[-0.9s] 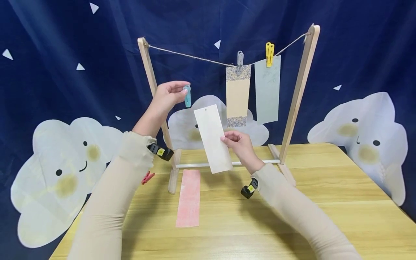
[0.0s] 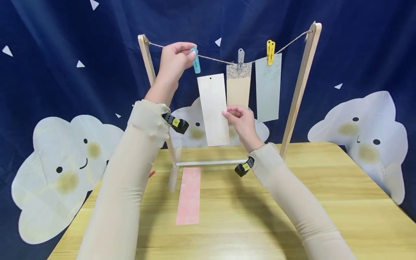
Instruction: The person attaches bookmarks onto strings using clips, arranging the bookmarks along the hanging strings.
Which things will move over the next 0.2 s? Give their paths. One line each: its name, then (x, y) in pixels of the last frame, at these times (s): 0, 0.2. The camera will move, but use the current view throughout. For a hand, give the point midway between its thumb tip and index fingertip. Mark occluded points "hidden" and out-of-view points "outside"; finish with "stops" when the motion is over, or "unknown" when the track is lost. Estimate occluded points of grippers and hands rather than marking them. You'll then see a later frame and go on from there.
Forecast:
blue clip: (196, 61) (196, 52)

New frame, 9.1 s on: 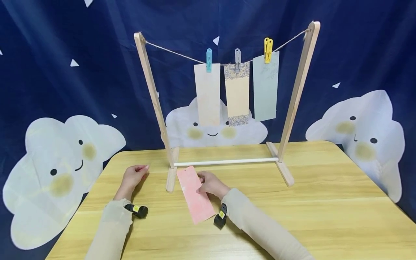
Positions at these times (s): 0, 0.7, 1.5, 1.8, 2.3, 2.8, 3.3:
pink bookmark: (195, 194) (202, 192) (198, 160) (194, 144) (191, 126) (189, 110) (187, 98)
red clip: (140, 170) (148, 159) (157, 128) (162, 113) (169, 91) (173, 63) (176, 44)
left hand: (145, 167) (147, 151) (158, 119) (163, 104) (169, 80) (174, 52) (176, 29)
right hand: (195, 185) (202, 180) (202, 153) (200, 140) (198, 121) (196, 106) (195, 93)

